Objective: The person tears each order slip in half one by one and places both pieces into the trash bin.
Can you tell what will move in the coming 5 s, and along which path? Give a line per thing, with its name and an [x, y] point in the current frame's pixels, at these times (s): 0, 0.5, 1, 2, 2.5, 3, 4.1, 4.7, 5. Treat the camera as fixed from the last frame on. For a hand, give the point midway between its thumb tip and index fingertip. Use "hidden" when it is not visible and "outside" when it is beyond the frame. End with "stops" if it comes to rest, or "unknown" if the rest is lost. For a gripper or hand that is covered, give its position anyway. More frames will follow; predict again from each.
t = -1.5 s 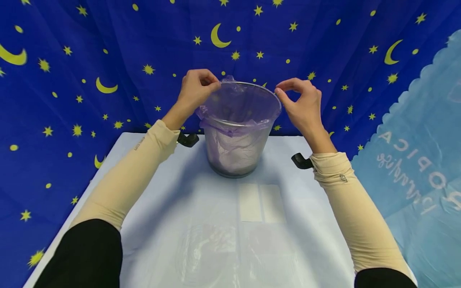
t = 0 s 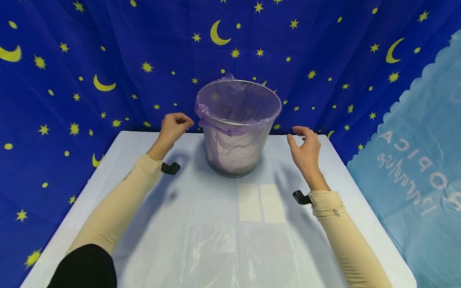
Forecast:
white paper order slip: [249, 202] [249, 202] [249, 202] [249, 202] [249, 202] [249, 202] [242, 195] [242, 191] [239, 187]
left hand: [191, 122] [196, 138] [200, 150] [204, 166] [211, 173] [222, 181] [231, 185] [232, 193] [230, 185]
right hand: [290, 131] [284, 146] [273, 160] [264, 173] [250, 184] [245, 190] [239, 188] stops

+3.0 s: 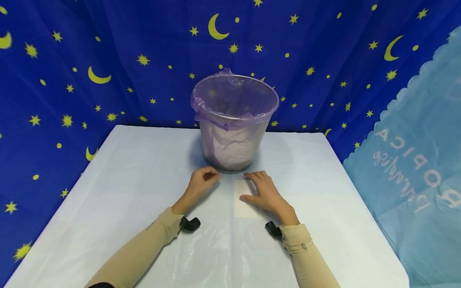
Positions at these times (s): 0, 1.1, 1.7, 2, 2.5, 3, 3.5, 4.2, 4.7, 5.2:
white paper order slip: [244, 198] [238, 192] [238, 187] [235, 184] [234, 187] [233, 193] [232, 197] [232, 200] [231, 196] [231, 189]
left hand: [218, 177] [227, 181] [228, 189] [226, 181] [227, 182] [229, 185] [230, 187] [230, 188] [229, 186] [231, 179]
right hand: [241, 187] [235, 185] [237, 184] [237, 185] [235, 184] [235, 186] [232, 190] [232, 191] [231, 188] [233, 181]

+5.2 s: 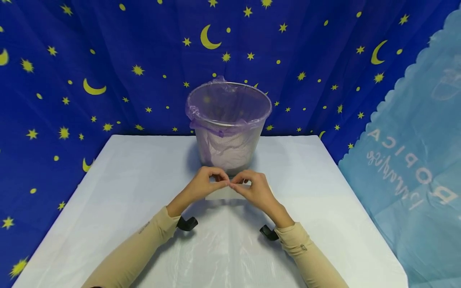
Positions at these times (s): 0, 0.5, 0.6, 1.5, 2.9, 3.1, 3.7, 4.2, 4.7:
white paper order slip: [228, 194] [228, 182] [229, 178] [231, 166] [233, 140] [233, 136] [234, 126] [233, 113] [233, 106]
left hand: [228, 184] [228, 172] [229, 169] [231, 156] [234, 127] [235, 122] [235, 111] [234, 98] [235, 90]
right hand: [229, 186] [231, 174] [231, 171] [233, 158] [236, 128] [236, 124] [237, 113] [236, 100] [237, 92]

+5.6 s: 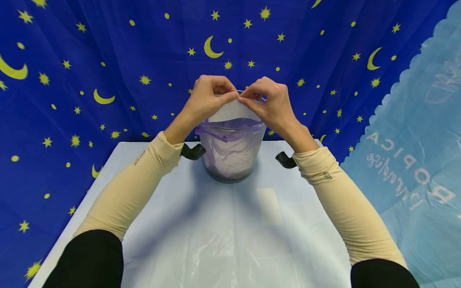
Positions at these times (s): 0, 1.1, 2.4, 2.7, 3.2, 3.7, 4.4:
white paper order slip: [235, 110] [225, 117] hidden hidden hidden hidden hidden
left hand: [236, 94] [231, 100] [214, 84] [199, 85] [188, 94] [182, 113] [186, 134]
right hand: [239, 98] [255, 75] [263, 76] [275, 82] [291, 102] [288, 124] [280, 146]

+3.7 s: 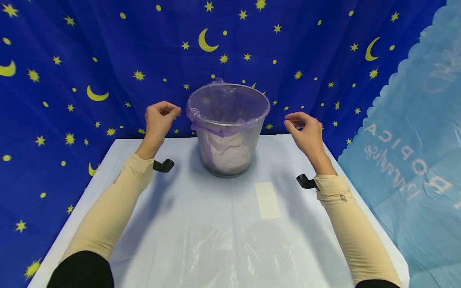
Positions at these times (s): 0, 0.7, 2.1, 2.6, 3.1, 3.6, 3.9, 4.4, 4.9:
white paper order slip: [267, 200] [267, 200] [267, 200] [267, 200] [268, 200] [264, 201] [255, 201] [244, 195] [242, 197]
left hand: [177, 108] [182, 130] [192, 167] [194, 169] [194, 169] [195, 170] [197, 170] [212, 178] [231, 191]
right hand: [285, 119] [277, 141] [261, 175] [259, 181] [258, 187] [255, 189] [250, 190] [244, 184] [241, 185]

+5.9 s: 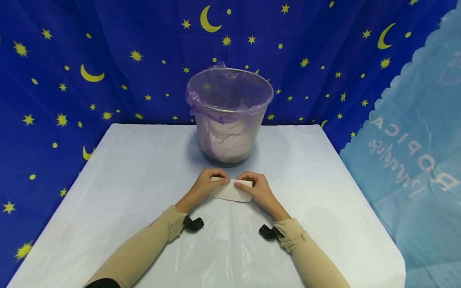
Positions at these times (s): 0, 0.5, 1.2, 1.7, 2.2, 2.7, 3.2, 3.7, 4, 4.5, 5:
white paper order slip: [232, 190] [231, 192] [231, 197] [229, 189] [229, 181] [229, 173] [230, 163] [231, 154] [232, 152] [233, 145] [233, 135]
left hand: [228, 180] [228, 182] [230, 184] [228, 178] [228, 170] [227, 161] [228, 152] [230, 143] [231, 140] [232, 131] [232, 120]
right hand: [234, 182] [233, 184] [232, 185] [230, 179] [230, 171] [230, 162] [231, 153] [232, 143] [234, 140] [234, 132] [235, 121]

